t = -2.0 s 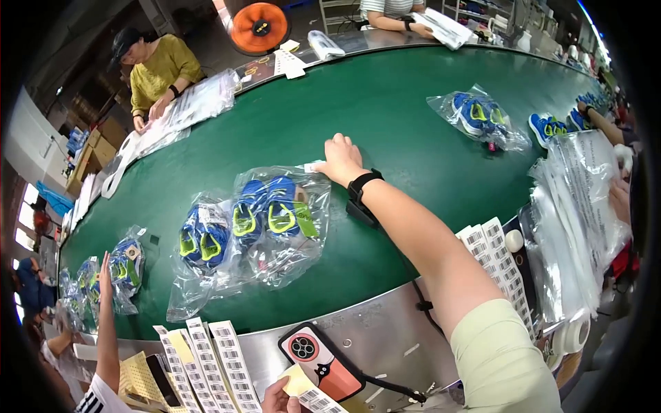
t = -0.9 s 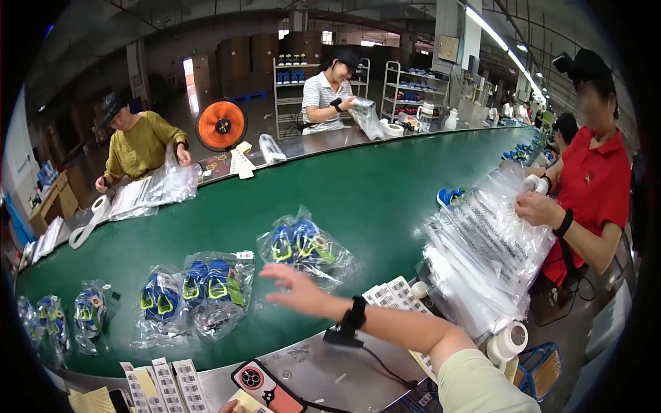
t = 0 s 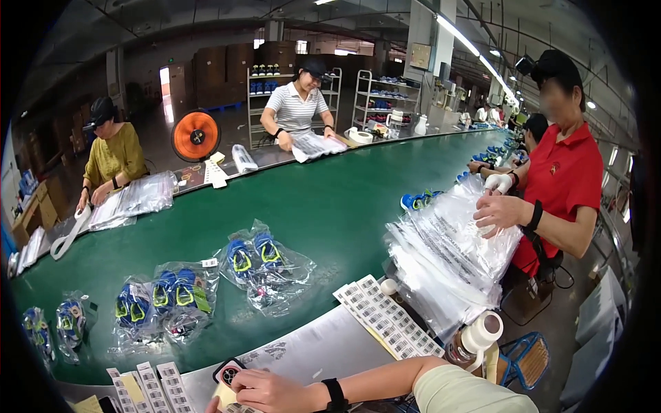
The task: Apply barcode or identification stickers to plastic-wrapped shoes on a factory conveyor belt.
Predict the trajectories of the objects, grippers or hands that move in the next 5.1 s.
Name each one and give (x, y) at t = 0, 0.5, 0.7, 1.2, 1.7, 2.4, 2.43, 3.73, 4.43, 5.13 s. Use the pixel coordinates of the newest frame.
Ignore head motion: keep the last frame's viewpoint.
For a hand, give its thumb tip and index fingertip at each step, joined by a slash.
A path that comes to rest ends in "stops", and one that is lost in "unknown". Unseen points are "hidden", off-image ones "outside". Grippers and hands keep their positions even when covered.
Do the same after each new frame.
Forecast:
barcode sticker strip with yellow backing: (229, 400) outside outside (232, 406) (241, 410) (244, 411) (244, 411) (265, 401) hidden hidden
blue shoes in clear plastic bag: (262, 266) (262, 266) (256, 272) (247, 285) (230, 284) stops
small white barcode sticker: hidden (197, 229) (255, 237) (254, 214) (255, 220) (243, 237) (243, 238) (260, 242) stops
left hand: (233, 412)/(219, 401) (230, 411)/(212, 400) (234, 411)/(219, 401) outside/(222, 405) outside/(226, 406) outside/(231, 407) outside/(231, 407) (253, 403)/(247, 395) (247, 402)/(245, 397) (257, 396)/(242, 386)
right hand: (245, 407)/(245, 403) (239, 243)/(235, 223) (260, 259)/(274, 236) (259, 237)/(268, 217) (273, 217)/(274, 216) (258, 234)/(260, 233) (259, 235)/(260, 233) (269, 393)/(264, 388) stops

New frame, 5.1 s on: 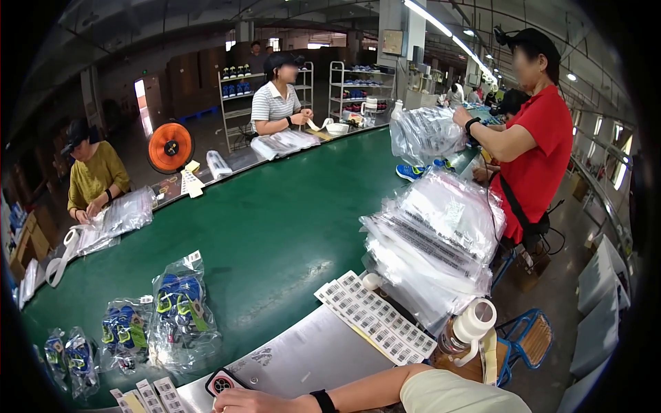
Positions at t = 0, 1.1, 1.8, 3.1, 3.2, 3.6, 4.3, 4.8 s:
blue shoes in clear plastic bag: hidden hidden (347, 196) (313, 207) (298, 226) (218, 282) stops
small white barcode sticker: hidden (261, 286) (261, 284) (269, 198) (253, 209) (224, 198) (229, 242) (238, 246)
left hand: outside outside outside outside outside outside/(241, 412) outside outside/(251, 409)
right hand: outside (260, 302)/(260, 294) (267, 301)/(270, 290) (301, 220)/(288, 199) (286, 234)/(276, 209) (244, 209)/(246, 195) (239, 242)/(242, 241) (258, 241)/(261, 224)

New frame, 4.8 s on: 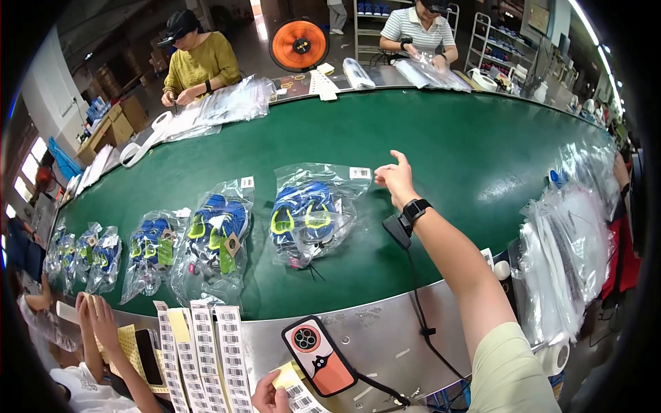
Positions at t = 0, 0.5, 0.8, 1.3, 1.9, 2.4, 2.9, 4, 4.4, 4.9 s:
barcode sticker strip with yellow backing: (295, 391) (315, 387) (301, 369) (308, 359) (298, 356) (299, 359) (300, 362) (322, 370) (332, 368) (351, 346)
blue shoes in clear plastic bag: hidden hidden (508, 156) (508, 156) (508, 156) (490, 151) (362, 219) stops
small white barcode sticker: hidden hidden hidden hidden hidden hidden (374, 129) (392, 162) (392, 173) (392, 173)
left hand: (281, 388)/(276, 373) (289, 379)/(288, 369) (299, 380)/(294, 366) (300, 366)/(298, 356) (291, 358)/(276, 343) (283, 374)/(269, 357) (289, 371)/(275, 354) (304, 369)/(290, 353) (309, 360)/(301, 349) (345, 360)/(341, 350)
right hand: (375, 173)/(386, 154) (326, 369)/(333, 362) (315, 378)/(328, 371) (324, 368)/(327, 363) (362, 267)/(361, 247) (489, 164)/(482, 147) (388, 181)/(387, 140) (399, 160)/(402, 158) (400, 180)/(396, 168) (360, 358)/(367, 350)

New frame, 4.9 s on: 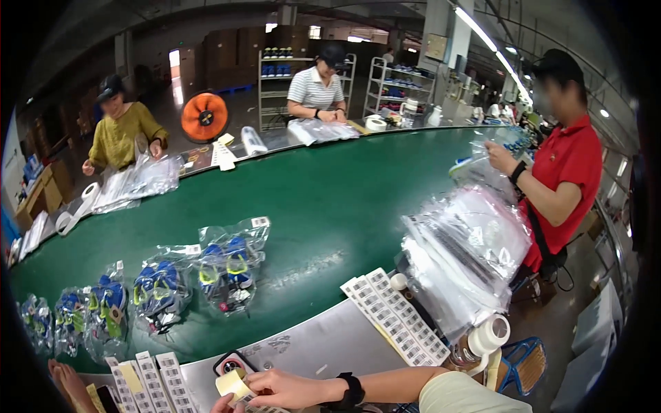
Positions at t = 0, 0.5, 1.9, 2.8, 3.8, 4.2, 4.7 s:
barcode sticker strip with yellow backing: (240, 392) (253, 388) (263, 411) (258, 411) (248, 402) (253, 403) hidden
small white barcode sticker: hidden hidden (304, 259) (296, 258) (287, 263) (273, 268) (371, 174)
left hand: (237, 406)/(231, 396) (250, 400)/(247, 392) (233, 402)/(226, 395) (226, 399)/(223, 391) (230, 395)/(228, 388) (231, 394)/(228, 387) (234, 405)/(229, 397)
right hand: (255, 404)/(263, 397) (267, 389)/(263, 386) (300, 300)/(309, 271) (292, 298)/(301, 270) (291, 303)/(296, 276) (283, 302)/(284, 275) (370, 200)/(371, 181)

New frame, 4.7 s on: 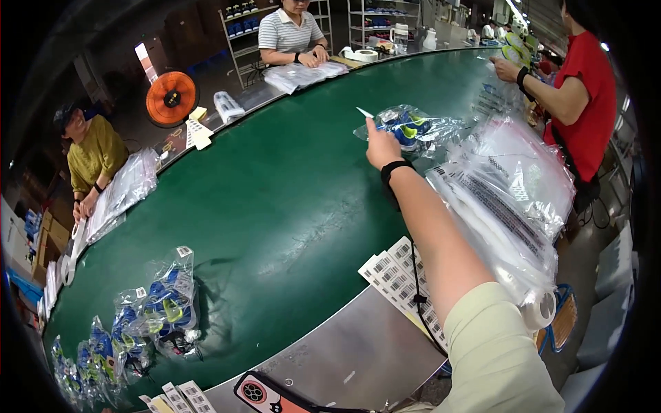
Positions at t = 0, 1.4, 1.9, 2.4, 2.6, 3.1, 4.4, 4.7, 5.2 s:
barcode sticker strip with yellow backing: hidden outside outside outside outside outside (264, 401) (260, 400) (245, 387)
blue shoes in clear plastic bag: (411, 131) (250, 249) (235, 267) stops
small white barcode sticker: (365, 113) (296, 167) (288, 185) (273, 202) (275, 205) (258, 238) stops
left hand: outside outside outside outside outside outside outside/(272, 412) outside/(271, 411) outside/(264, 412)
right hand: (370, 146)/(367, 121) (288, 195)/(302, 170) (302, 178)/(305, 177) (284, 192)/(292, 190) (285, 196)/(291, 196) (271, 203)/(277, 201) outside outside/(284, 412) outside

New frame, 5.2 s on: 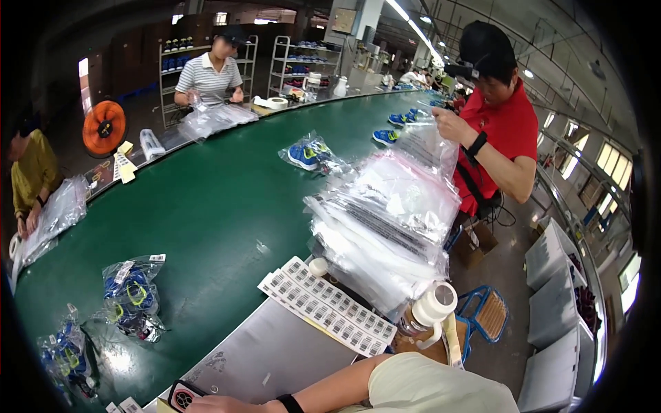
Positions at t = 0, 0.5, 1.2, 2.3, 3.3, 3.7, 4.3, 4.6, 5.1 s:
barcode sticker strip with yellow backing: (165, 407) hidden hidden hidden outside stops
blue shoes in clear plastic bag: (312, 156) (312, 156) (312, 156) (295, 171) (164, 316) (173, 310) (160, 320) stops
small white barcode sticker: hidden hidden hidden (260, 155) (181, 231) (184, 207) (164, 240) (169, 244) (175, 243)
left hand: outside outside outside (281, 177)/(279, 184) outside outside outside stops
right hand: outside outside (136, 297)/(134, 288) (264, 177)/(264, 157) (183, 230)/(187, 221) (184, 236)/(188, 212) (167, 232)/(171, 231) (172, 238)/(173, 236) (180, 233)/(175, 215)

